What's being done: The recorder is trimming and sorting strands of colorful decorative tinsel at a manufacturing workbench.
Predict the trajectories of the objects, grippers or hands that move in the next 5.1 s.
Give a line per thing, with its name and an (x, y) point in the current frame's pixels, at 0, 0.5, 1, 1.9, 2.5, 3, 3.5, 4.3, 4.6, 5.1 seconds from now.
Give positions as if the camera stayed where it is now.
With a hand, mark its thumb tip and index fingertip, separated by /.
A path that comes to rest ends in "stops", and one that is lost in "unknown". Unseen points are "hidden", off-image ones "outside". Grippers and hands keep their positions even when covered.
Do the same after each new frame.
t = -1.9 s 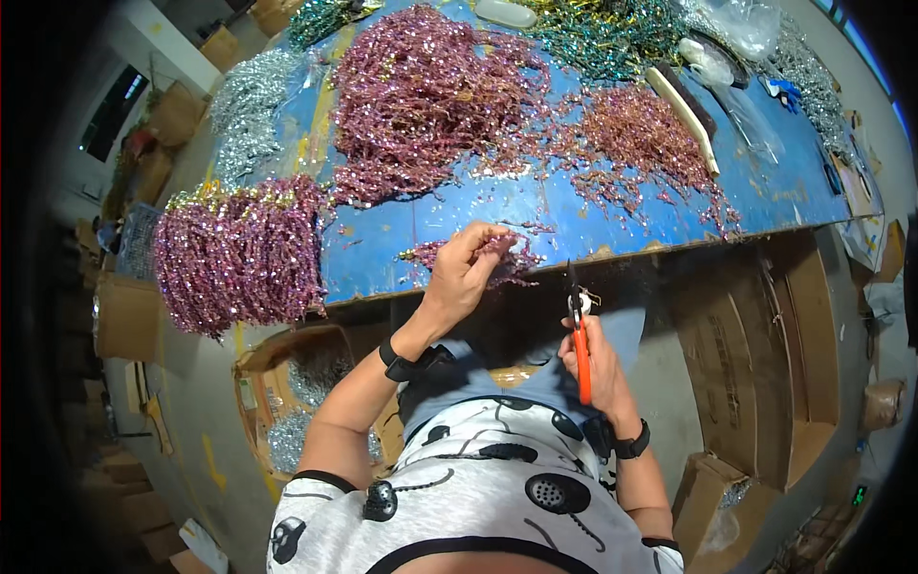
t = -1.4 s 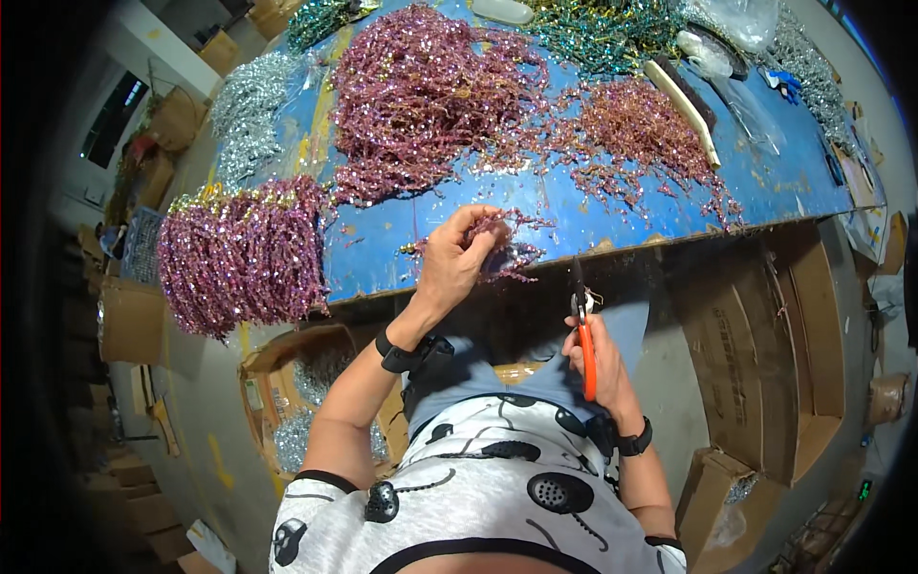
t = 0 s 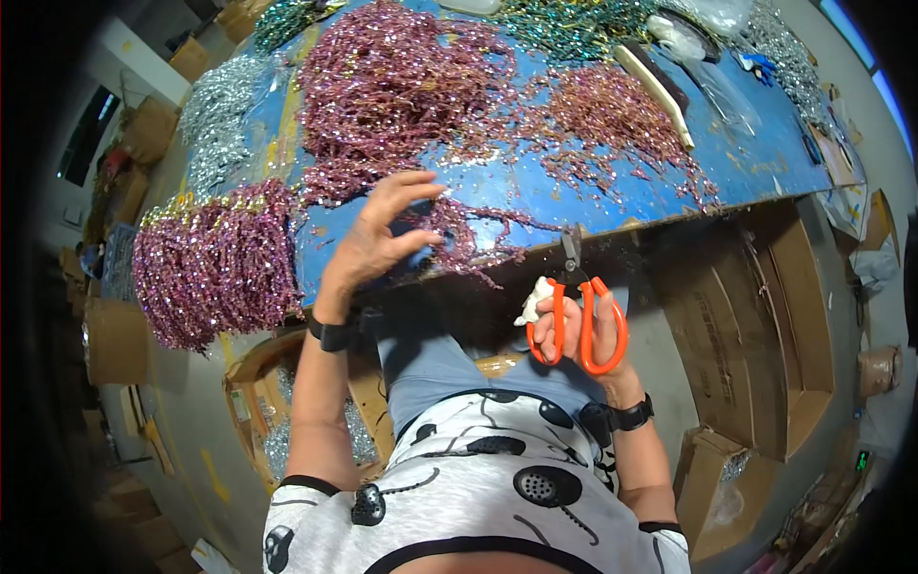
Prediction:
orange-handled scissors: (575, 294) (606, 301) (657, 192) (650, 182) stops
pink tinsel tassel with gold cap: (462, 238) (465, 238) (394, 235) (486, 280) (465, 235) (461, 247) (468, 252) (460, 253) stops
left hand: (437, 238)/(440, 191) (423, 201)/(422, 185) (375, 198)/(378, 176) (408, 269)/(414, 258) (400, 251)/(401, 239) (385, 272)/(387, 262) (374, 275)/(379, 265) (382, 273)/(387, 264) (379, 275)/(384, 264) (371, 278)/(375, 268)
right hand: (616, 288)/(540, 306) (646, 323)/(575, 316) (657, 213)/(675, 184) (525, 310)/(508, 282) (532, 223)/(514, 199) (544, 235)/(527, 212) (570, 233)/(564, 206) (530, 253)/(519, 223) (543, 244)/(534, 220) (565, 239)/(565, 226)

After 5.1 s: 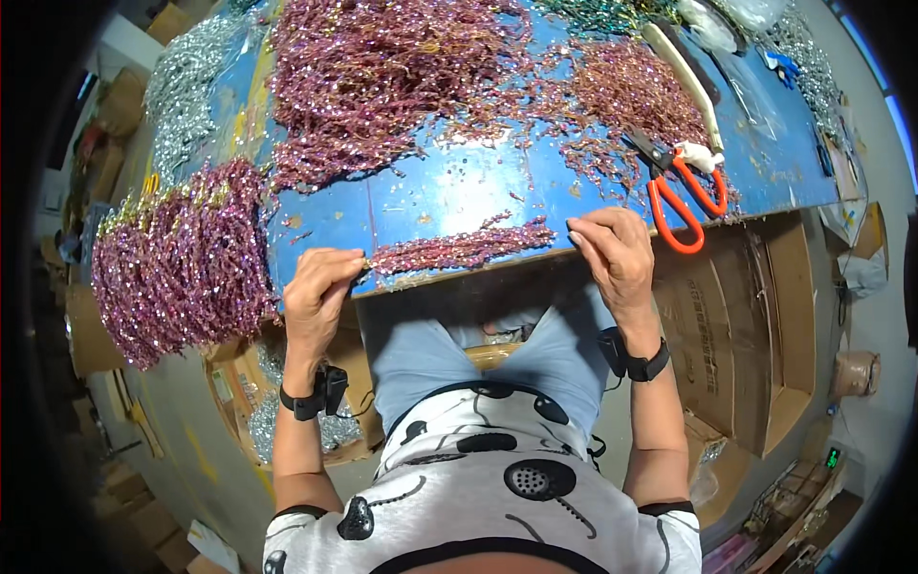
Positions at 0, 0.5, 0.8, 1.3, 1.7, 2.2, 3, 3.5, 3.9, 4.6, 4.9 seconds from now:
pink tinsel tassel with gold cap: (459, 250) (443, 248) (432, 248) (429, 231) (446, 262) (402, 300) (135, 272) hidden hidden hidden hidden
pink tinsel tassel with gold cap: hidden hidden hidden hidden hidden hidden hidden hidden (327, 159) (271, 93) (241, 55)
left hand: (353, 273)/(358, 263) (344, 278)/(352, 265) (345, 260)/(344, 244) (306, 195)/(313, 184) (320, 188)/(329, 178) (291, 266)/(318, 251) (106, 214)/(113, 209) (268, 182)/(278, 154) (299, 169)/(288, 161) (206, 47)/(211, 33) (195, 92)/(177, 41)
right hand: (577, 236)/(579, 223) (640, 233)/(644, 221) (617, 257)/(633, 219) (494, 247)/(464, 268) (507, 257)/(449, 292) (463, 343)/(439, 343) (499, 318)/(483, 318) (503, 318)/(487, 314) (523, 321)/(509, 317) (521, 318)/(507, 312) (544, 322)/(533, 300)

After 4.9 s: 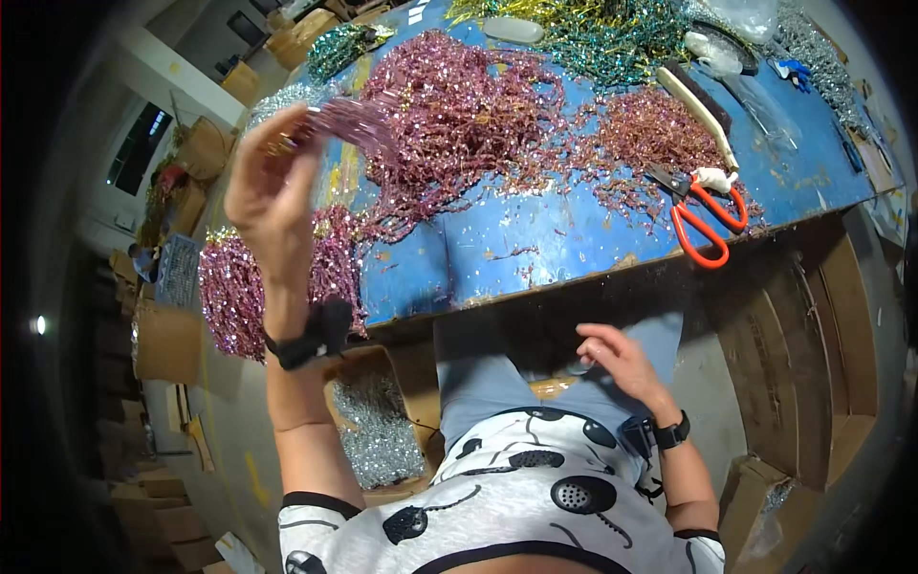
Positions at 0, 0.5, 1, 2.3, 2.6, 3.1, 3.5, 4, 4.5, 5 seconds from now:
pink tinsel tassel with gold cap: (351, 126) (559, 321) (655, 336) (578, 350) (575, 330) (569, 335) (590, 326) (520, 310) (517, 332) (538, 336)
left hand: (321, 145)/(309, 111) (531, 343)/(552, 293) (416, 211)/(401, 195) (557, 342)/(569, 327) (534, 324)/(543, 307) (520, 324)/(531, 310) (524, 332)/(531, 318) (498, 284)/(506, 266) (490, 273)/(500, 254) (491, 264)/(500, 248)
right hand: (593, 345)/(583, 329) (534, 328)/(544, 266) (703, 311)/(685, 307) (598, 340)/(589, 322) (602, 340)/(602, 327) (611, 338)/(599, 333) (650, 310)/(641, 302) (642, 315)/(627, 312) (547, 352)/(537, 329) (574, 365)/(560, 366)

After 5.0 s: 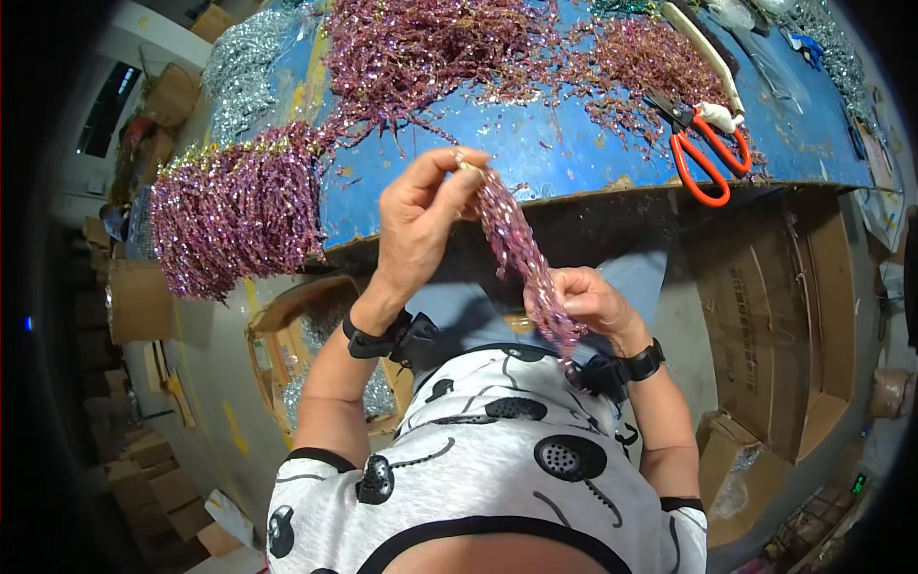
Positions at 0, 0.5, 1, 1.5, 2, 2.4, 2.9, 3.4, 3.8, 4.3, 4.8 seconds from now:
pink tinsel tassel with gold cap: (522, 261) (505, 233) (505, 226) (520, 248) (507, 169) (498, 184) (499, 188) (505, 188) (502, 188) (506, 187) (497, 191)
left hand: (472, 173)/(483, 156) (450, 160)/(461, 143) (480, 194)/(489, 160) (436, 218)/(441, 206) (427, 184)/(427, 178) (411, 206)/(414, 197) (408, 215)/(410, 205) (406, 212)/(410, 202) (407, 213)/(410, 204) (393, 207)/(394, 188) (566, 194)/(566, 156)
right hand: (560, 297)/(544, 297) (549, 277)/(528, 274) (569, 272)/(574, 235) (554, 290)/(542, 248) (585, 180)/(569, 145) (588, 183)/(574, 153) (590, 186)/(584, 156) (603, 188)/(598, 159) (603, 185)/(596, 156) (722, 181)/(737, 157) (712, 175)/(729, 147)

